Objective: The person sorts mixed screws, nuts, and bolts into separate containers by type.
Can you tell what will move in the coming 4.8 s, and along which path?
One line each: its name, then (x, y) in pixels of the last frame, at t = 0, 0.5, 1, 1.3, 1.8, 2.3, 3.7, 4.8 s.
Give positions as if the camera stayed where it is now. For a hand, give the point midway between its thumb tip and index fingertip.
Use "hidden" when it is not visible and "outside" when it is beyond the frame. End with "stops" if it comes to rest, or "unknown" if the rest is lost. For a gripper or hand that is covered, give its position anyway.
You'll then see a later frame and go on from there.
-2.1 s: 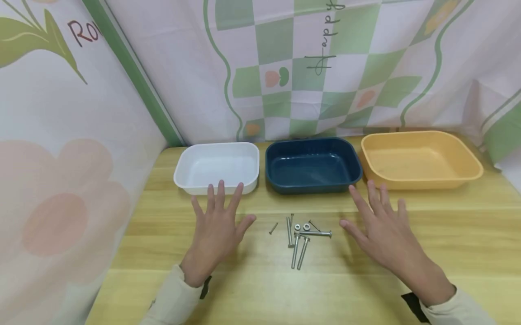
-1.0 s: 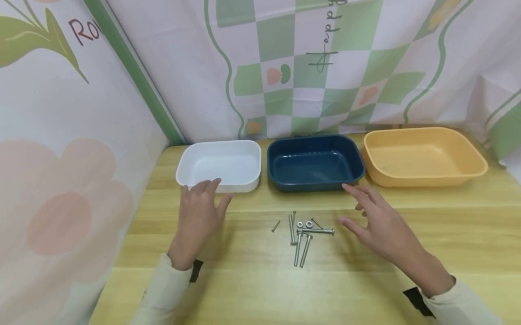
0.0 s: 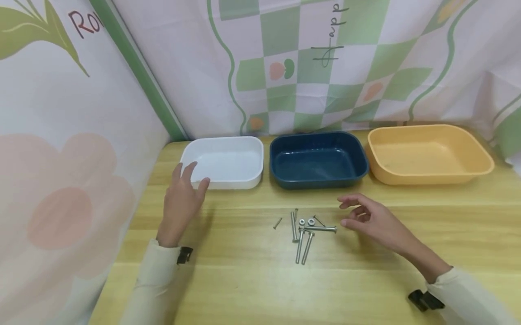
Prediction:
long silver hex bolt: (319, 228) (319, 228) (319, 228) (319, 228) (319, 228) (320, 228) (304, 215) (254, 181)
left hand: (212, 172) (199, 169) (196, 168) (194, 167) stops
right hand: (351, 210) (348, 214) (341, 221) (338, 224) (335, 228) (332, 229) (316, 217) (268, 182)

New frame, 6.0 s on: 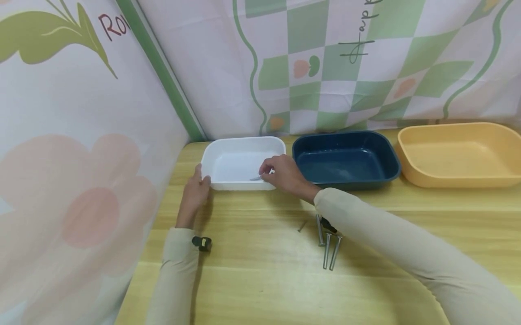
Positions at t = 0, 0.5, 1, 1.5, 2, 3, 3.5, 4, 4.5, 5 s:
long silver hex bolt: (260, 177) (260, 166) stops
right hand: (272, 175) (276, 172) (289, 176) (301, 180) (315, 186) (360, 204) (365, 221) (359, 235) (347, 242) (344, 248)

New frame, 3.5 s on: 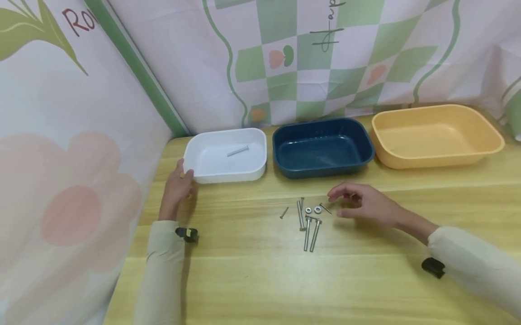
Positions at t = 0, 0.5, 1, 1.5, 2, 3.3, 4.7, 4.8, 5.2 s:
long silver hex bolt: (315, 236) (315, 236) (315, 236) (315, 236) (314, 237) (310, 224) (275, 181) (271, 179) (253, 167)
right hand: (342, 205) (337, 219) (326, 226) (323, 232) (324, 237) (320, 224) (288, 181) (283, 178) (267, 167)

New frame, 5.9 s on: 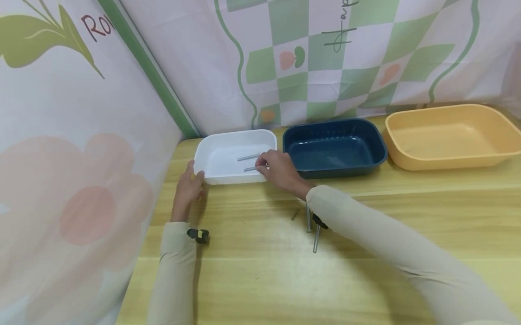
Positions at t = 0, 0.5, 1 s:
long silver hex bolt: (257, 168) (255, 157) (255, 157)

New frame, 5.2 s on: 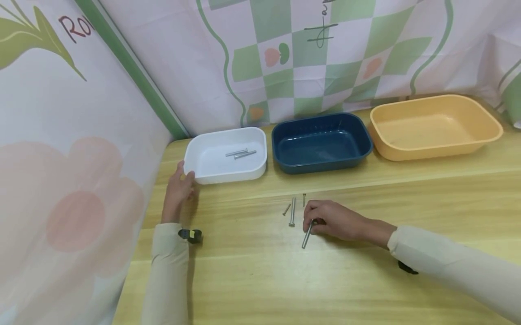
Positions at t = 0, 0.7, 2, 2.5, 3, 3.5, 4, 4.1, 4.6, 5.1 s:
long silver hex bolt: (308, 234) (303, 230) (276, 191) (263, 180) (251, 168) (244, 167) stops
right hand: (318, 232) (314, 228) (288, 192) (275, 181) (263, 170) (257, 168) stops

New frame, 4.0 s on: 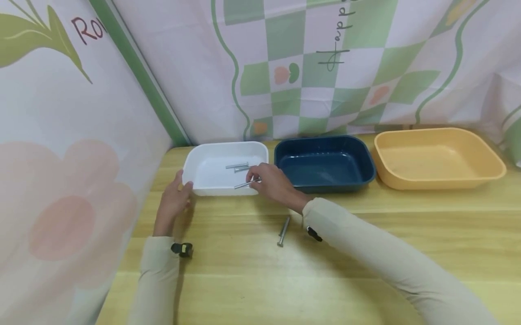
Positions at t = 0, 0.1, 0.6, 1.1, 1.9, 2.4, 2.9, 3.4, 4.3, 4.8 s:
right hand: (260, 183) (259, 183) (257, 184) (257, 183) (257, 184) (267, 192) (278, 198) (290, 200) (321, 203) (319, 212)

